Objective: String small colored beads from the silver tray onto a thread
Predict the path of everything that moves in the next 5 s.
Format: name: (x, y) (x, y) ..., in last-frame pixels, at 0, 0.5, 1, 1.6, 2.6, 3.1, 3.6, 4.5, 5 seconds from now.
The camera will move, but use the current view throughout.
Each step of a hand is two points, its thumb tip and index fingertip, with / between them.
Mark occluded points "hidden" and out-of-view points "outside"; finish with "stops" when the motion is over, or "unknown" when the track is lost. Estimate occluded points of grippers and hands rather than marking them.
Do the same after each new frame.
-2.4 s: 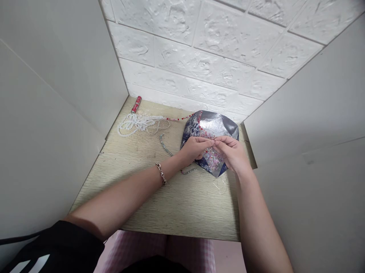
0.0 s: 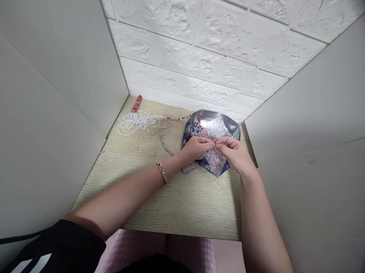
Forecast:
left hand: (216, 145)/(213, 150) (217, 146)/(213, 151) (216, 145)/(215, 150) (219, 144)/(214, 151) (215, 135)/(214, 149) (219, 146)/(219, 153) stops
right hand: (215, 145)/(216, 145) (216, 147)/(216, 146) (216, 146)/(215, 145) (217, 143)/(217, 146) (225, 140)/(224, 144) (226, 140)/(225, 143) (232, 152)/(226, 154) (235, 157)/(229, 159) (235, 155)/(231, 160)

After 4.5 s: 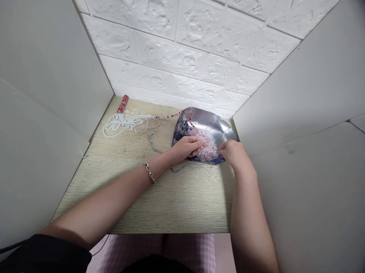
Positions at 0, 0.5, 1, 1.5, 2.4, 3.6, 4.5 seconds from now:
right hand: (224, 153)/(219, 156) (223, 151)/(220, 156) (215, 142)/(214, 143) (209, 139)/(209, 141) (208, 140)/(206, 143) stops

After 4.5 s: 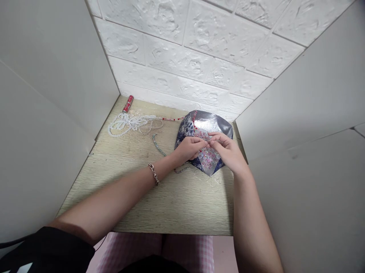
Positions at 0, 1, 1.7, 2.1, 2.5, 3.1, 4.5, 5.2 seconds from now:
right hand: (211, 142)/(210, 145) (210, 142)/(210, 144) (209, 141)/(209, 142) (209, 140)/(209, 141) (209, 140)/(208, 142) (208, 141)/(208, 142) (214, 141)/(212, 144) (225, 155)/(218, 158)

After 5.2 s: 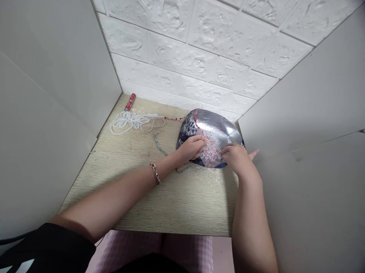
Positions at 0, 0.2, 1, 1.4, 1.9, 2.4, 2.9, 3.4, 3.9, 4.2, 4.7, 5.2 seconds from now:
left hand: (206, 145)/(204, 145) (208, 145)/(206, 147) (211, 145)/(206, 148) (210, 145)/(208, 149) (209, 145)/(207, 149) (210, 145)/(207, 150) (209, 146)/(207, 149) (208, 144)/(206, 147) (214, 143)/(213, 147) (214, 142)/(213, 145) (213, 141)/(213, 144) (213, 141)/(215, 143)
right hand: (227, 155)/(219, 158) (224, 155)/(219, 158) (226, 152)/(218, 149) (227, 152)/(219, 152) (226, 151)/(218, 150) (221, 148)/(216, 150) (220, 148)/(215, 149) (223, 145)/(218, 145) (218, 136)/(214, 142) (215, 138)/(213, 141) stops

